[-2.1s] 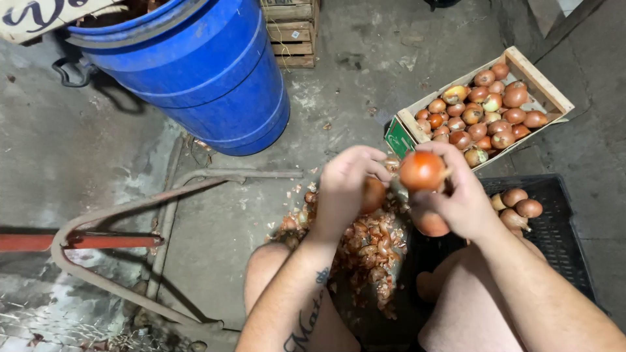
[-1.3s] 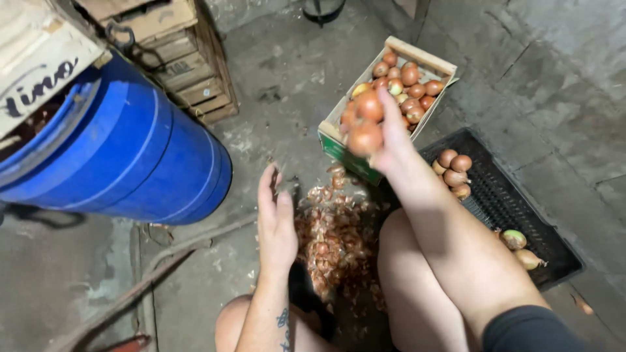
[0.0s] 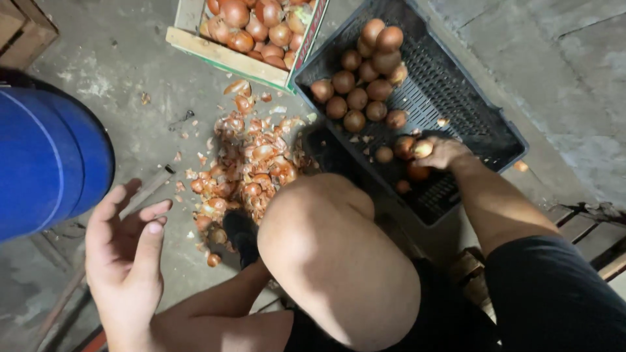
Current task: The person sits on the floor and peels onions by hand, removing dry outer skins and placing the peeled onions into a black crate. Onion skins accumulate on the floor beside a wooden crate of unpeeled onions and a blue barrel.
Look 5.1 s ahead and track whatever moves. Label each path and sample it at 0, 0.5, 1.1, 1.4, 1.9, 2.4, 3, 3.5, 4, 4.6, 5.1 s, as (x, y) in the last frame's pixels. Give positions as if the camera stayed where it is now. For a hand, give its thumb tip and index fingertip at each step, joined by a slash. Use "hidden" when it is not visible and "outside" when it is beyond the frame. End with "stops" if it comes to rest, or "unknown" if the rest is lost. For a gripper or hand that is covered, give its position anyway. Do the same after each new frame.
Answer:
large bright orange onion: (419, 171) (380, 155) (315, 129) (35, 260) (62, 239) (109, 223) (129, 213) (191, 231) (178, 211) (175, 203) (212, 188)
pale yellow onion: hidden hidden (380, 136) (275, 135) (251, 165) (232, 144) (250, 146) (233, 104) (235, 107) (223, 111) (226, 113)
left hand: (153, 224)/(122, 192) (173, 220)/(148, 184) (283, 278)/(245, 205) (91, 286)/outside outside outside outside/(33, 224) (106, 287)/(29, 242) (40, 300)/(5, 274) outside/(4, 318) (77, 291)/(42, 280)
right hand: (411, 166)/(425, 146) (394, 190)/(429, 167) (332, 75)/(339, 84) (93, 187)/(133, 227) (122, 255)/(113, 237) (92, 316)/(51, 254) (92, 239)/(73, 228) (102, 164)/(113, 182) (103, 173)/(103, 181) (113, 258)/(61, 184) (91, 251)/(69, 190)

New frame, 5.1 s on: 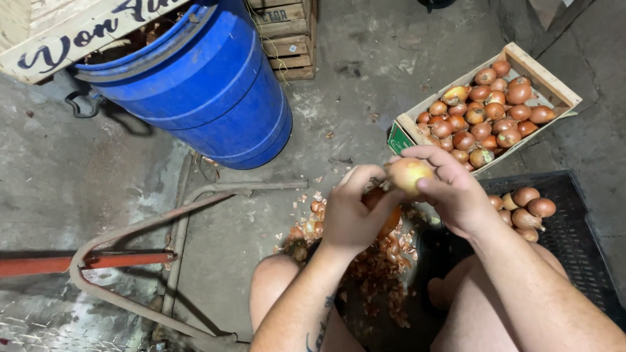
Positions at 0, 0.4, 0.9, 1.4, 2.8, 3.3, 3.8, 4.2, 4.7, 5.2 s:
large bright orange onion: (382, 209) (361, 228) (339, 201) (432, 111) stops
pale yellow onion: (411, 176) (399, 204) (363, 243) (395, 170) (451, 152) stops
large dark red onion: hidden hidden hidden hidden hidden hidden (525, 269) (507, 214) (421, 209) (428, 219)
small pale tan onion: hidden hidden hidden hidden hidden hidden hidden (505, 168) (400, 166) (395, 172)
medium light orange onion: hidden hidden hidden hidden hidden hidden (511, 240) (467, 177) (357, 182) (366, 196)
left hand: (403, 192)/(388, 176) (392, 211)/(387, 201) (343, 164)/(336, 164) (333, 167)/(328, 165) unknown
right hand: (420, 180)/(403, 151) (408, 180)/(391, 171) (376, 207)/(359, 183) (423, 136)/(418, 138) (500, 289)/(512, 277) (483, 271)/(493, 267) (535, 243)/(519, 240) (510, 180)/(477, 164) (411, 175)/(391, 166) (407, 150)/(404, 189)

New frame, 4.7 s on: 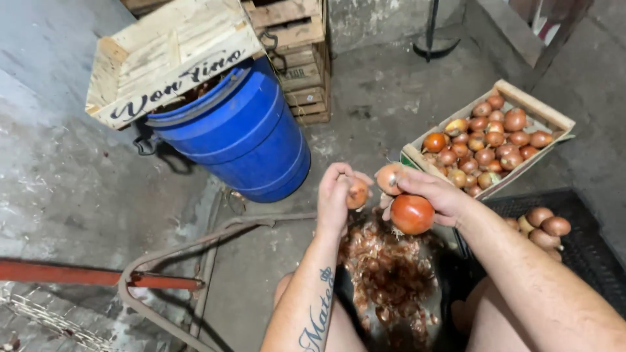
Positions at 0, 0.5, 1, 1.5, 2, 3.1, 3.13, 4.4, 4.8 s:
large dark red onion: (412, 213) (419, 222) (415, 213) (421, 215) (399, 226) (408, 210) (409, 210) (413, 208) (414, 208)
small pale tan onion: (391, 178) (386, 182) (388, 178) (390, 177) (346, 167) (354, 191) (354, 191) (356, 185) (357, 186)
medium light orange onion: (356, 193) (361, 200) (363, 196) (364, 193) (365, 190) (379, 176) (379, 176) (386, 177) (388, 177)
left hand: (354, 180)/(353, 176) (390, 200)/(381, 161) (370, 178)/(376, 175) (394, 189)/(381, 156) (339, 168)/(342, 166) (374, 183)/(368, 160) (376, 182)/(370, 161) (364, 175)/(361, 178) (365, 176)/(362, 179)
right hand: (400, 184)/(384, 179) (397, 165)/(398, 199) (397, 172)/(384, 183) (411, 165)/(404, 186) (367, 205)/(363, 180) (384, 183)/(379, 175) (386, 183)/(379, 172) (392, 189)/(386, 170) (393, 189)/(388, 169)

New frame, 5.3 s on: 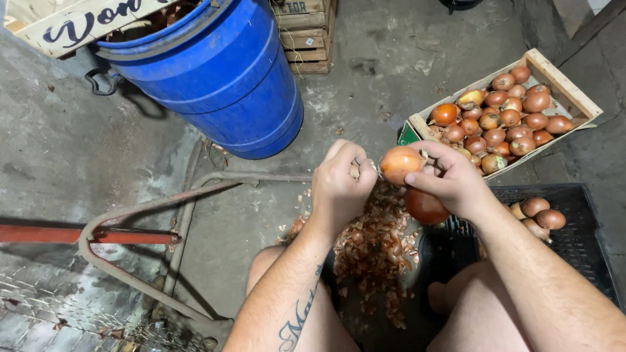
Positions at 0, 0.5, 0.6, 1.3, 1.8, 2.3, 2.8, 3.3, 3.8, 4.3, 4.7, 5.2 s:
small pale tan onion: (354, 171) (367, 179) (372, 180) (357, 176) (358, 177) (359, 177) (361, 178) (357, 181) (366, 179) (361, 176) hidden hidden
left hand: (366, 161)/(359, 169) (400, 175)/(402, 148) (398, 177)/(401, 148) (377, 162)/(382, 160) (376, 162)/(378, 161) (384, 166)/(389, 164) (377, 165)/(382, 171) (362, 161)/(368, 164) (392, 167)/(391, 157) (378, 163)/(381, 164) (376, 166)/(381, 156) (407, 192)/(400, 157)
right hand: (407, 178)/(403, 151) (404, 181)/(403, 143) (399, 180)/(398, 144) (398, 188)/(403, 154) (417, 166)/(399, 148) (417, 165)/(398, 157) (412, 175)/(397, 162) (408, 184)/(401, 155) (411, 188)/(405, 154) (408, 189)/(403, 155) (414, 173)/(403, 149) (409, 169)/(393, 147)

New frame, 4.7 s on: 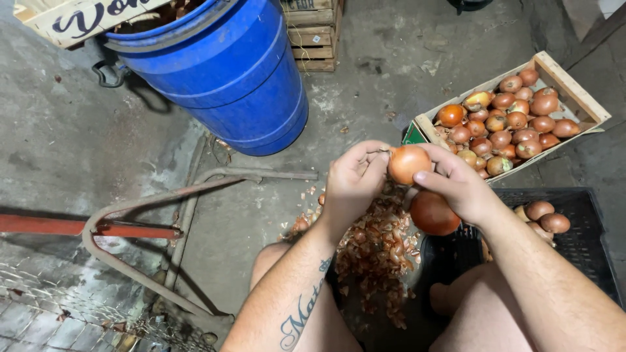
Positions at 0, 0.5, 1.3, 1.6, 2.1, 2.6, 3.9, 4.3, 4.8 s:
large dark red onion: (435, 211) (436, 211) (443, 210) (435, 209) (430, 211) (444, 211) (430, 218) (437, 172) (430, 199)
small pale tan onion: hidden hidden hidden (371, 175) hidden hidden hidden (384, 201) (376, 189)
medium light orange onion: (409, 164) (409, 167) (418, 165) (413, 164) (408, 166) (424, 155) (406, 164) (392, 161) (371, 151)
left hand: (385, 163)/(391, 154) (416, 190)/(409, 155) (399, 166)/(398, 157) (392, 165)/(391, 160) (381, 166)/(381, 167) (367, 159)/(363, 164) (422, 185)/(407, 137) (412, 166)/(405, 146) (371, 149)/(368, 134)
right hand: (422, 172)/(411, 147) (417, 167)/(402, 145) (426, 168)/(412, 146) (413, 181)/(411, 149) (408, 185)/(407, 151) (444, 156)/(421, 135) (429, 160)/(409, 149) (464, 123)/(428, 139) (421, 170)/(401, 163)

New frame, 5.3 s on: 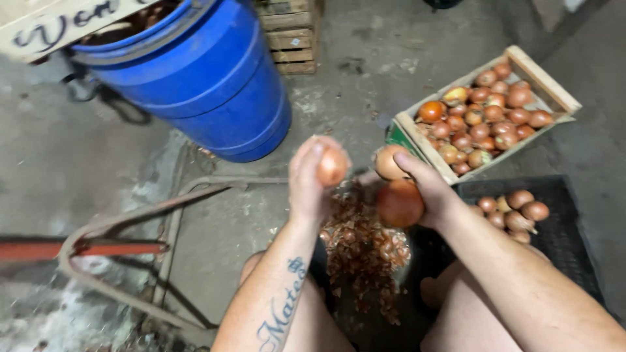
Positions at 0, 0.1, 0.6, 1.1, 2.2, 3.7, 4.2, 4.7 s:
large dark red onion: (400, 203) (394, 201) (355, 217) (453, 141) (457, 115) stops
small pale tan onion: (392, 161) (397, 157) (368, 175) (493, 119) hidden hidden hidden hidden
medium light orange onion: (332, 164) (340, 177) (351, 182) hidden hidden hidden hidden hidden
tan onion with loose skin: hidden hidden hidden hidden hidden (401, 180) (344, 170) (364, 189)
golden tan onion: hidden hidden hidden hidden hidden (442, 178) (390, 176) (390, 172)
light brown onion with stem: hidden hidden hidden hidden hidden (463, 215) (401, 213) (408, 214)
left hand: (322, 145)/(340, 147) (331, 149)/(350, 158) (328, 153)/(324, 122) (345, 158)/(344, 141) (367, 199)/(365, 176) (426, 196)/(405, 153) (324, 143)/(345, 141) (390, 197)/(388, 146)
right hand: (394, 161)/(373, 163) (401, 152)/(371, 158) (375, 151)/(344, 173) (508, 108)/(486, 119) (477, 230)/(481, 228) (469, 161)/(423, 169) (401, 164)/(380, 174) (419, 154)/(396, 157)

